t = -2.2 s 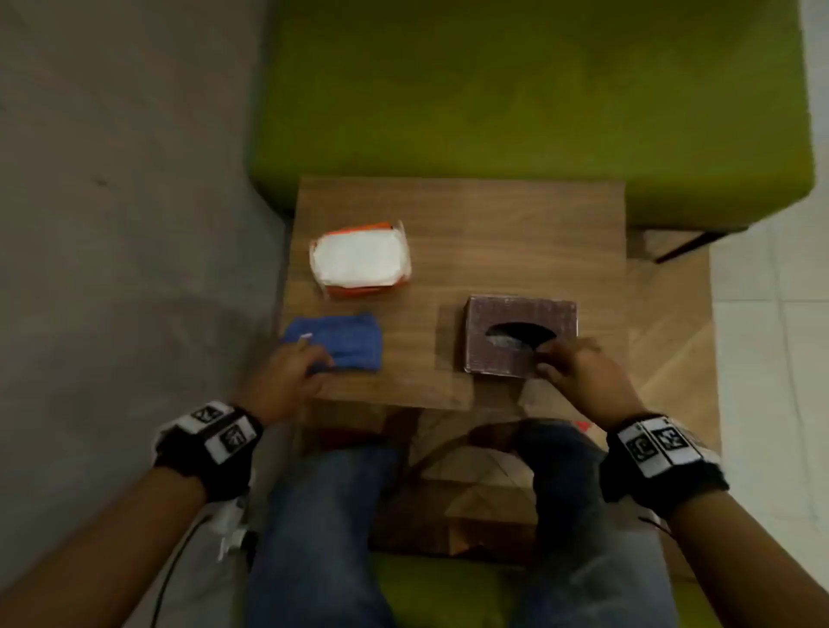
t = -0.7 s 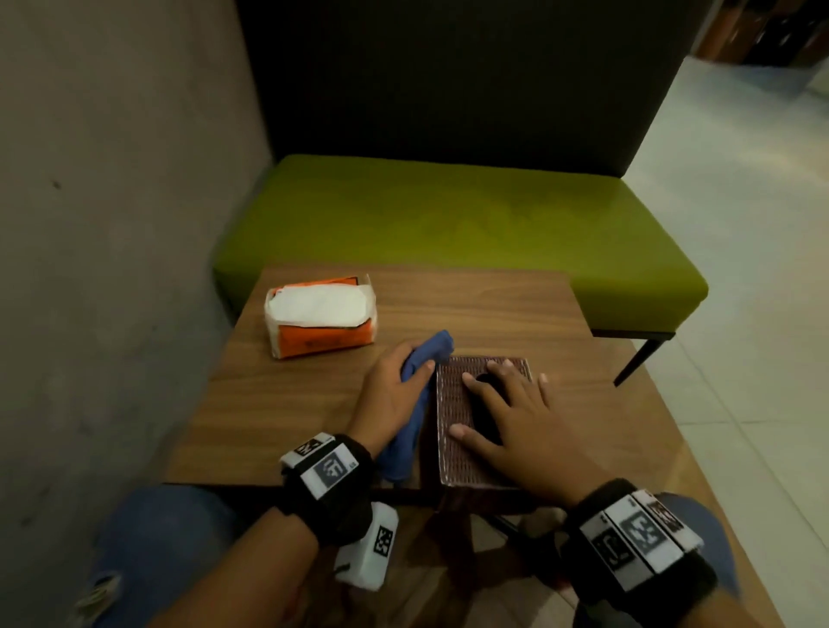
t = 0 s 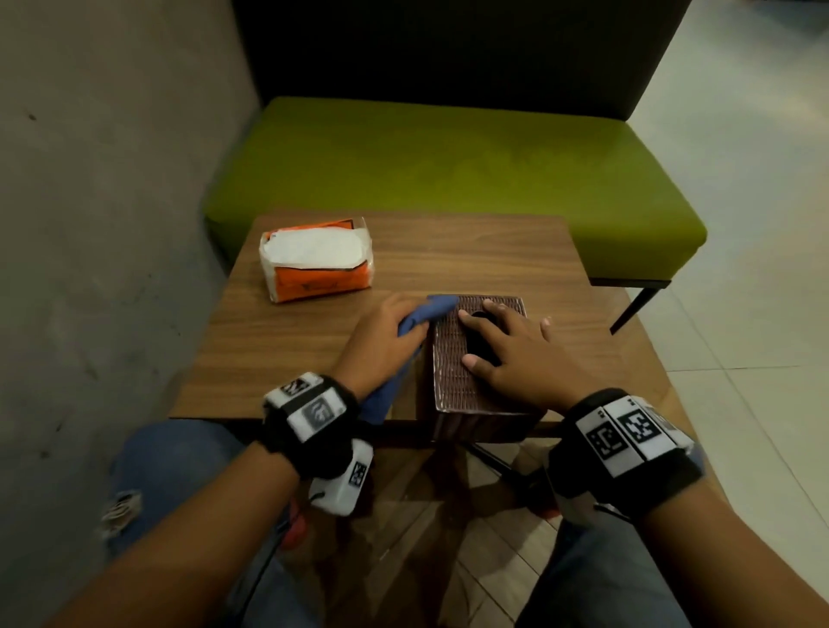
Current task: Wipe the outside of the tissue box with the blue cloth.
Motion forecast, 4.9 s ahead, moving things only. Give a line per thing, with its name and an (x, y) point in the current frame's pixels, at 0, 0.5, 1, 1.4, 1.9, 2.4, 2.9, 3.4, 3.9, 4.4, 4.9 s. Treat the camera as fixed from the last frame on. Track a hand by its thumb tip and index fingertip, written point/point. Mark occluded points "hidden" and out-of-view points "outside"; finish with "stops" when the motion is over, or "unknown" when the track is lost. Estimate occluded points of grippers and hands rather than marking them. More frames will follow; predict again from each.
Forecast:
blue cloth: (404, 352) (405, 360) (409, 347) (402, 373) (395, 415) (398, 400) (368, 378) (387, 416) (372, 381) (370, 377) (349, 346)
brown woven tissue box: (482, 363) (481, 364) (480, 364) (478, 361) (478, 364) (473, 360) (465, 367) (461, 366) (453, 366) (453, 368) (437, 377)
left hand: (425, 322)/(432, 315) (420, 327)/(427, 323) (425, 314)/(434, 310) (420, 347)/(432, 348) (413, 389)/(423, 391) (427, 396)/(414, 403) (391, 353)/(376, 366) (406, 389)/(397, 409) (394, 363)/(388, 374) (391, 359)/(385, 368) (363, 353)/(357, 360)
right hand: (462, 351)/(458, 306) (461, 352)/(459, 307) (458, 351)/(458, 307) (456, 350)/(459, 306) (454, 352)/(458, 306) (448, 347)/(463, 303) (426, 366)/(423, 318) (423, 363)/(425, 317) (423, 357)/(424, 315) (431, 366)/(427, 316) (428, 374)/(444, 325)

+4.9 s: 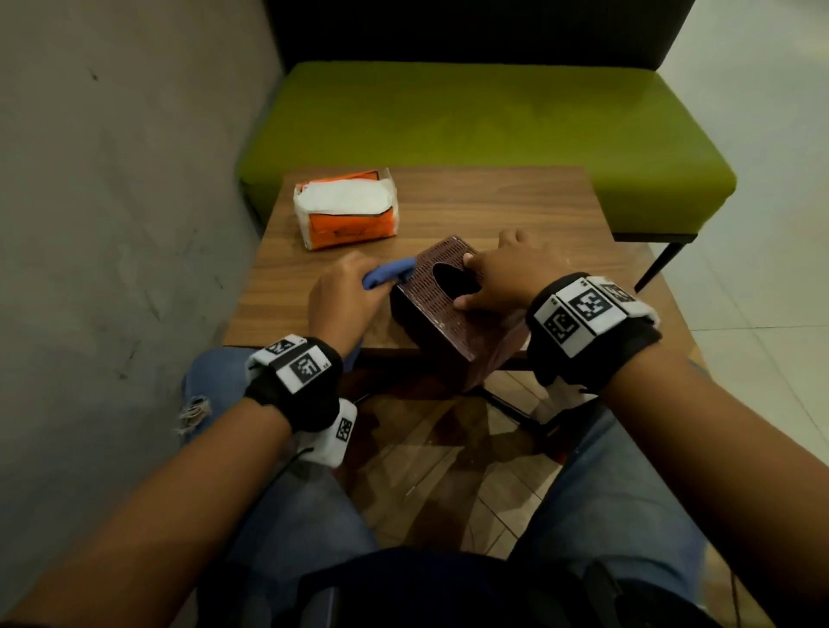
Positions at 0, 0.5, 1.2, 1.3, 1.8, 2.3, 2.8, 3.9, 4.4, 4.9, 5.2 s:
blue cloth: (380, 277) (399, 329) (391, 306) (398, 344) (394, 356) (379, 296) (393, 296) (398, 272) (425, 313) (416, 274) (411, 269)
left hand: (392, 280)/(387, 287) (416, 315)/(413, 322) (407, 288)/(404, 297) (413, 332)/(411, 338) (410, 350)/(406, 360) (392, 295)/(385, 308) (406, 286)/(401, 306) (394, 254)/(395, 236) (434, 352)/(437, 305) (426, 297)/(429, 266) (426, 284)/(428, 262)
right hand: (451, 299)/(466, 259) (439, 306)/(427, 254) (433, 302)/(431, 248) (433, 303)/(432, 249) (430, 298)/(438, 247) (436, 309)/(432, 264) (433, 294)/(434, 252) (453, 312)/(455, 262) (453, 311)/(455, 262) (462, 321)/(462, 260) (456, 324)/(462, 260)

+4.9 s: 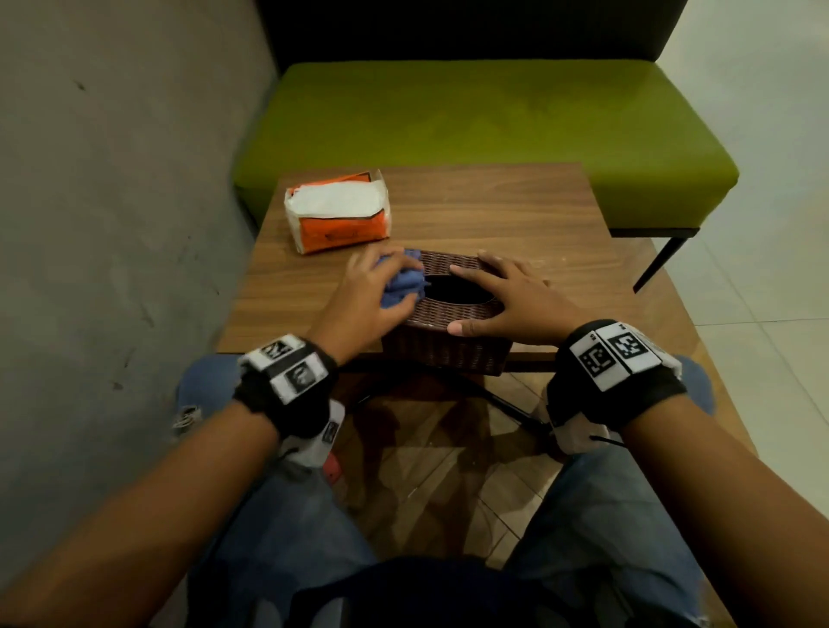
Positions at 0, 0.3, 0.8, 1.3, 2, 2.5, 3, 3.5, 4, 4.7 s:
blue cloth: (404, 278) (399, 273) (416, 327) (463, 327) (439, 309) (446, 322) (472, 286) (486, 268) (457, 245) (445, 322)
brown woven tissue box: (448, 306) (440, 309) (433, 303) (421, 293) (420, 289) (417, 284) (408, 290) (411, 281) (416, 288) (435, 274)
left hand: (415, 301)/(417, 270) (415, 288)/(416, 266) (416, 351)/(430, 317) (468, 345)/(474, 311) (443, 326)/(449, 294) (453, 338)/(463, 308) (479, 302)/(488, 275) (487, 285)/(495, 255) (462, 259)/(463, 235) (446, 342)/(459, 306)
right hand: (452, 325)/(452, 262) (446, 328)/(452, 262) (436, 342)/(449, 263) (437, 349)/(477, 256) (436, 340)/(487, 241) (425, 340)/(511, 256) (428, 353)/(468, 274) (424, 347)/(475, 273) (423, 351)/(463, 276) (425, 342)/(499, 286)

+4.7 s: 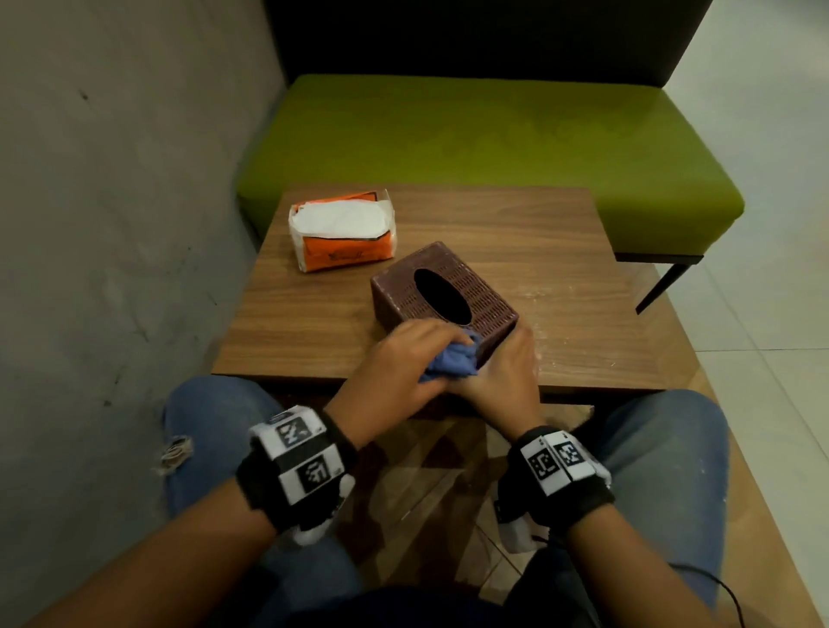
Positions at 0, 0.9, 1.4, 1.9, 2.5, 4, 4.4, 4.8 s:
blue cloth: (452, 357) (402, 340) (424, 315) (463, 348) (404, 281) (419, 295) (435, 313) (448, 310)
brown woven tissue box: (442, 303) (424, 308) (424, 300) (422, 293) (431, 297) (434, 301) (436, 313) (437, 320)
left hand: (452, 378)/(467, 342) (401, 362)/(415, 322) (429, 334)/(438, 302) (453, 364)/(471, 332) (413, 295)/(407, 273) (419, 310)/(422, 283) (439, 330)/(446, 307) (448, 326)/(449, 305)
right hand: (429, 375)/(506, 316) (427, 350)/(457, 274) (433, 360)/(486, 276) (434, 359)/(490, 290) (424, 364)/(481, 287) (513, 289)/(528, 260) (464, 278)/(491, 255) (462, 278)/(483, 250)

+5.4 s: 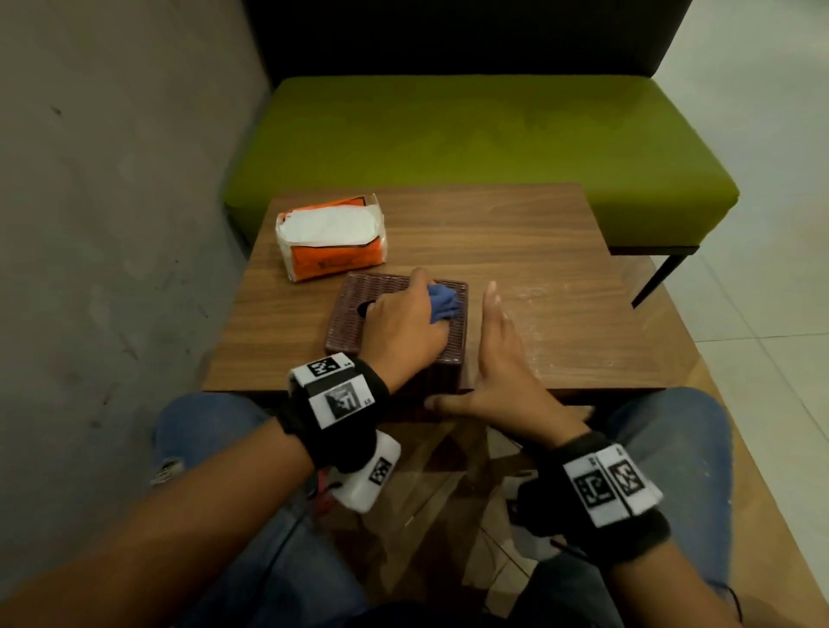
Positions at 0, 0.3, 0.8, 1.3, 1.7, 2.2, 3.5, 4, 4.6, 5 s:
blue cloth: (442, 302) (448, 310) (444, 312) (393, 330) (427, 299) (397, 294) (445, 341) (433, 378) (378, 392) (375, 379)
brown woven tissue box: (396, 326) (407, 331) (408, 333) (410, 339) (409, 317) (417, 322) (429, 331) (435, 316) (472, 291) (430, 286)
left hand: (445, 315)/(438, 288) (453, 332)/(452, 306) (445, 328)/(444, 307) (379, 335)/(402, 329) (427, 311)/(417, 291) (398, 309)/(412, 285) (437, 361)/(456, 310) (435, 407)/(446, 355) (410, 333)/(362, 288) (422, 331)/(366, 255)
right hand: (427, 405)/(493, 282) (432, 376)/(446, 279) (431, 377)/(440, 280) (450, 375)/(432, 276) (396, 395)/(451, 280) (415, 362)/(445, 277) (439, 350)/(449, 318) (457, 342)/(485, 291) (440, 349)/(563, 286) (404, 397)/(517, 279)

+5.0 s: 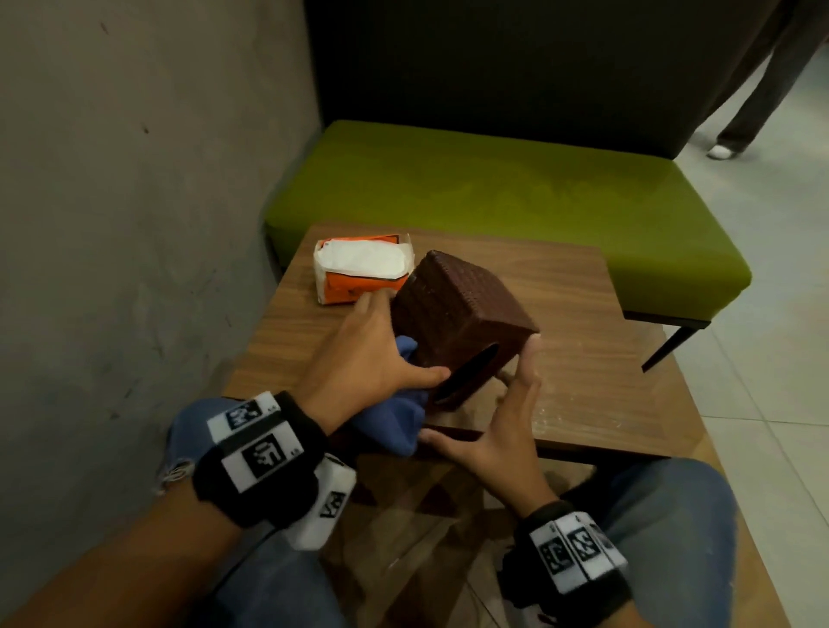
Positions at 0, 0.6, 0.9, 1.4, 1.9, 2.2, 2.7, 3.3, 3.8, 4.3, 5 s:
blue cloth: (395, 408) (330, 309) (478, 364) (470, 322) (425, 320) (418, 314) (451, 327) (382, 314) (426, 318) (445, 318) (390, 344)
brown woven tissue box: (459, 328) (437, 369) (417, 350) (415, 369) (437, 369) (440, 371) (437, 378) (434, 382) (447, 368) (444, 367) (471, 360)
left hand: (446, 368)/(401, 291) (321, 246)/(316, 248) (515, 402)/(502, 338) (497, 331)/(469, 312) (447, 321)/(440, 300) (440, 317)/(434, 298) (471, 333)/(469, 313) (396, 316)/(400, 298) (445, 321)/(431, 315) (467, 319)/(456, 298) (399, 346)/(400, 321)
right hand: (422, 429)/(540, 331) (443, 422)/(498, 331) (427, 406)/(468, 336) (411, 413)/(478, 331) (420, 414)/(489, 334) (427, 419)/(493, 335) (427, 409)/(482, 340) (436, 423)/(492, 346) (424, 412)/(494, 336) (421, 402)/(489, 330) (460, 422)/(523, 337)

